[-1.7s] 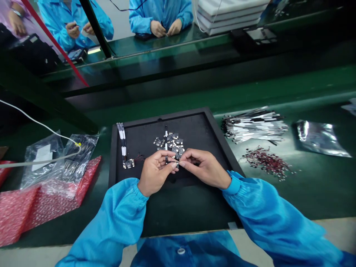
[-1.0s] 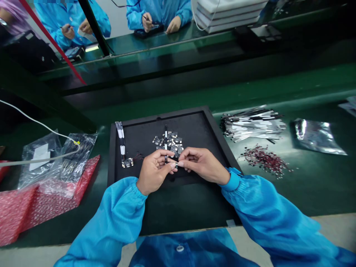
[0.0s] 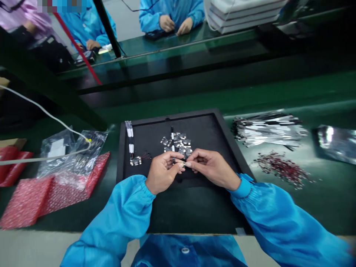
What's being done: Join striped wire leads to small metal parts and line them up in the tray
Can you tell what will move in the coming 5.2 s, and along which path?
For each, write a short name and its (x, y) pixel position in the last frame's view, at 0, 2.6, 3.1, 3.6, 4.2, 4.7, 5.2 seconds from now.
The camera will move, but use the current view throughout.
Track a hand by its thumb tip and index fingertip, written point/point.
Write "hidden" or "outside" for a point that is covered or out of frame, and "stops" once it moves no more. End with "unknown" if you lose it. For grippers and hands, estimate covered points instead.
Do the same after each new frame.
black and white striped ribbon lead: hidden hidden hidden hidden (270, 133) (210, 138) (194, 146)

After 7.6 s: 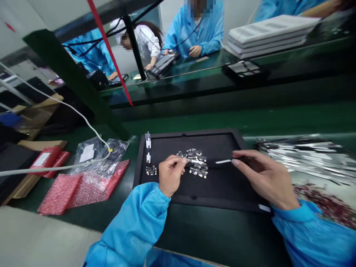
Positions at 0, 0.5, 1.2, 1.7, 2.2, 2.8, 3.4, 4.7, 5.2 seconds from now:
small black circuit board: (182, 160) (192, 164) (184, 161) (189, 164) (193, 165) (194, 167) stops
black and white striped ribbon lead: (213, 162) (205, 162) hidden hidden hidden (218, 171) (222, 170) stops
left hand: (185, 159)/(188, 166) (195, 166)/(197, 163) (194, 163)/(187, 155) (197, 165)/(191, 160) (198, 166)/(194, 162) (202, 171)/(196, 165) (202, 170)/(196, 167) (202, 171)/(199, 170) (201, 170)/(198, 170)
right hand: (232, 160)/(234, 152) (208, 166)/(205, 168) (210, 169)/(208, 172) (207, 169)/(205, 172) (206, 169)/(204, 172) (205, 170)/(205, 173) stops

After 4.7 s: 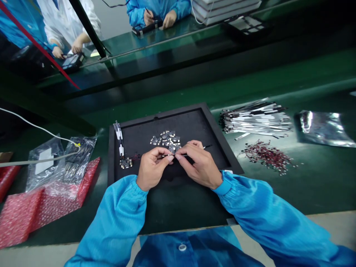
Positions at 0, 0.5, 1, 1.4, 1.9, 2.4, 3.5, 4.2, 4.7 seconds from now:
right hand: (178, 155)/(177, 159) (178, 156)/(177, 160) (177, 157)/(176, 160) (177, 159)/(176, 161) (177, 159)/(176, 161) (177, 157)/(177, 159) (177, 155)/(178, 158) (177, 159)/(177, 161) (177, 163)/(173, 161)

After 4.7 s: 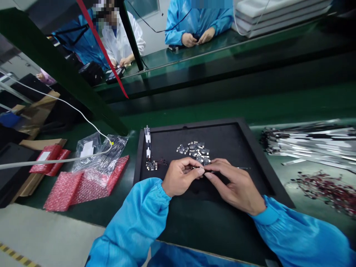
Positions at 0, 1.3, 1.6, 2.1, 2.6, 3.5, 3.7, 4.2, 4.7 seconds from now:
left hand: (207, 171)/(203, 170) (203, 166)/(199, 165) (202, 165)/(199, 165) (204, 165)/(203, 162) (204, 166)/(202, 165) stops

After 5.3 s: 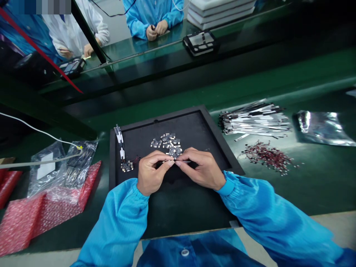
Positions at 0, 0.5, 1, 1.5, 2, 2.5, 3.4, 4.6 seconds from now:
small black circuit board: (169, 160) (170, 159) (172, 159) (171, 159) (171, 161) (171, 157) (174, 162) (157, 152)
black and white striped ribbon lead: (192, 154) (193, 154) (195, 154) (194, 154) (193, 154) (194, 151) hidden (151, 116)
left hand: (174, 162)/(174, 160) (176, 162)/(176, 158) (178, 162)/(176, 156) (177, 162)/(176, 160) (176, 163)/(175, 162) (175, 161)/(174, 156) (174, 164)/(177, 164) (165, 150)/(159, 148)
right hand: (178, 162)/(178, 165) (179, 162)/(178, 164) (180, 161)/(179, 164) (179, 162)/(180, 166) (179, 164)/(179, 167) (180, 159)/(179, 162) (181, 162)/(178, 163) (300, 162)/(300, 166)

